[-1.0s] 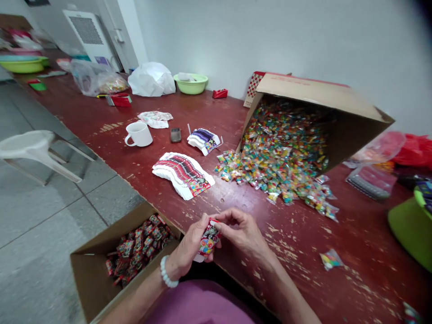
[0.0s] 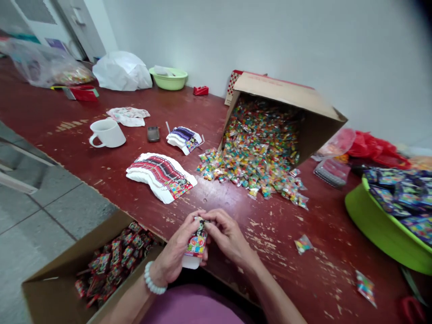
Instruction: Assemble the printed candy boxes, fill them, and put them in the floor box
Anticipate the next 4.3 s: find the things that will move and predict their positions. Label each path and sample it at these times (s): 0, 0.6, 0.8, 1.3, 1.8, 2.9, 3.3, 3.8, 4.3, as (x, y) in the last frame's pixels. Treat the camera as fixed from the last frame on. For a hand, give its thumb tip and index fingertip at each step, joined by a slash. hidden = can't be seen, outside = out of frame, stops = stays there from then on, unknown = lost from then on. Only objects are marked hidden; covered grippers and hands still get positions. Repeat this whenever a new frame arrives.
red printed candy box: (196, 241) (182, 243) (187, 236) (201, 241) (193, 249) (187, 248) (190, 249) (192, 252) (196, 252)
clear packet of colorful candy: hidden (254, 191) (254, 193) (217, 232) (199, 229) hidden hidden hidden hidden
left hand: (199, 218)/(205, 211) (191, 235)/(189, 223) (187, 231)/(178, 225) (204, 249)/(205, 234) (199, 228)/(204, 230) (191, 223)/(194, 221) (194, 225)/(200, 225) (196, 222)/(203, 219) (196, 219)/(215, 221)
right hand: (210, 220)/(204, 216) (247, 195)/(250, 192) (253, 192)/(252, 193) (222, 229)/(216, 228) (218, 225)/(216, 222) (203, 236)/(200, 236) (201, 234)/(202, 229) (204, 236)/(202, 241) (200, 234)/(204, 239)

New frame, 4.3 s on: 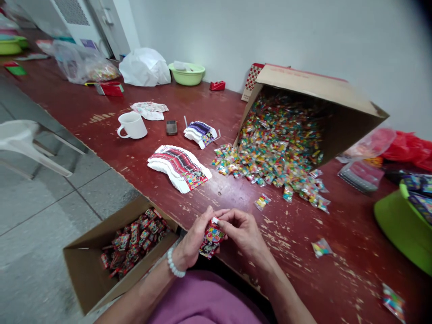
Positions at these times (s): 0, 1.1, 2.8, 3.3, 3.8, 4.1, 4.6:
left hand: (213, 208)/(230, 212) (213, 213)/(219, 209) unknown
right hand: (217, 222)/(220, 227) (205, 248)/(209, 214) (212, 212)/(211, 208) (216, 185)/(220, 178) (207, 182)/(211, 180) (201, 180)/(210, 175) (202, 183)/(208, 180)

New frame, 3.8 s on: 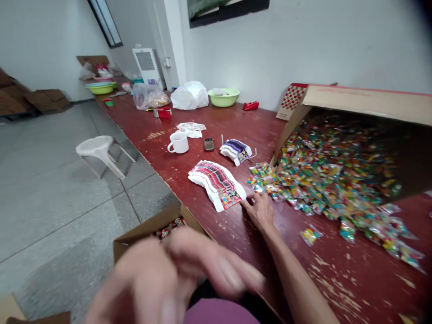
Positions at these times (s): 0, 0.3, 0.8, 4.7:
left hand: (183, 259)/(195, 273) (216, 205)/(214, 203) (219, 209)/(219, 195) unknown

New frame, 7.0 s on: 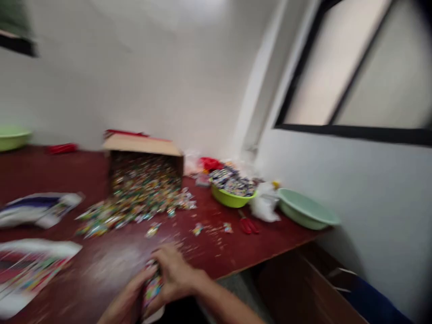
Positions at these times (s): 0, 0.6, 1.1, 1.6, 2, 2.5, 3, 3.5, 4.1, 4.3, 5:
red printed candy box: (153, 290) (95, 286) (105, 274) (125, 294) (116, 300) (116, 308) (113, 312) (120, 305) (117, 315) outside hidden
clear packet of mostly yellow candy: (153, 230) (152, 231) (144, 241) (128, 263) hidden hidden hidden hidden hidden hidden hidden
left hand: (159, 264)/(163, 262) (110, 271)/(97, 264) (103, 277)/(85, 280) (132, 298)/(134, 280) (116, 275)/(132, 274) (116, 275)/(131, 282) (112, 278)/(132, 274) (116, 275)/(137, 288) (114, 281)/(126, 285) (69, 311)/(82, 310) (42, 284)/(23, 280)
right hand: outside/(138, 271) (151, 234)/(154, 230) (151, 240)/(151, 242) (138, 258)/(139, 257) (136, 272)/(137, 262) (131, 282)/(125, 287) (126, 280)/(126, 289) (124, 277)/(124, 285) outside/(109, 290) outside/(75, 307) (121, 285)/(118, 282)

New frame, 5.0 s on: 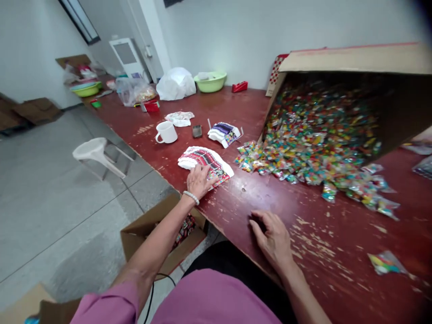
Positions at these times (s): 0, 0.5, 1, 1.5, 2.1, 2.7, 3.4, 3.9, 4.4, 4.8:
red printed candy box: (218, 177) (218, 176) (245, 230) (244, 251) (256, 234) (253, 247) (255, 248) (255, 246) (256, 236) (252, 267)
small bunch of clear candy packets: hidden hidden hidden hidden hidden hidden hidden hidden (394, 196) (361, 186)
left hand: (217, 178)/(212, 169) (217, 179)/(214, 174) (245, 230)/(234, 223) (255, 265)/(261, 264) (257, 236)/(249, 215) (257, 233)/(253, 233) (260, 217)/(274, 228) (260, 220)/(270, 220) (260, 213)/(263, 208) (254, 273)/(254, 262)
right hand: (254, 221)/(252, 215) (254, 220)/(250, 215) (261, 216)/(257, 209) (258, 233)/(257, 210) (267, 225)/(263, 219) (264, 227)/(264, 231) (271, 232)/(263, 232) (267, 227)/(265, 232) (273, 217)/(266, 214) (352, 195)/(363, 189)

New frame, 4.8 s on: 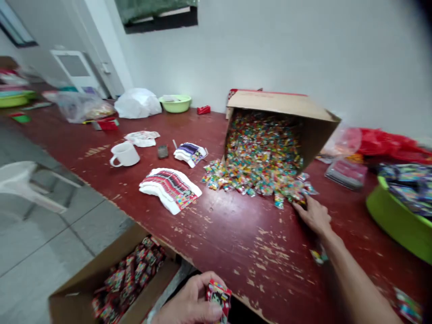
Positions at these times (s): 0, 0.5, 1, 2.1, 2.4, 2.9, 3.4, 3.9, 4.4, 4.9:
red printed candy box: (219, 302) outside (205, 275) (217, 273) (214, 277) (210, 273) (209, 281) (208, 280) (203, 270) hidden
clear packet of colorful candy: (300, 201) (260, 223) (264, 225) (224, 254) hidden hidden hidden hidden hidden hidden
small bunch of clear candy packets: (296, 193) (248, 211) (239, 217) stops
left hand: (219, 309)/(221, 293) outside (208, 288)/(216, 273) (226, 282)/(231, 255) (212, 244)/(229, 259) (212, 245)/(222, 247) (207, 241)/(223, 239) (206, 241)/(228, 243) (204, 241)/(214, 235) (132, 268)/(133, 260)
right hand: (293, 201)/(299, 195) (258, 226)/(256, 210) (257, 227)/(259, 224) (231, 256)/(226, 258) (224, 267)/(215, 264) (229, 259)/(226, 251) (220, 260)/(218, 256) (213, 258)/(216, 261) (202, 288)/(203, 245) (193, 225)/(196, 210)

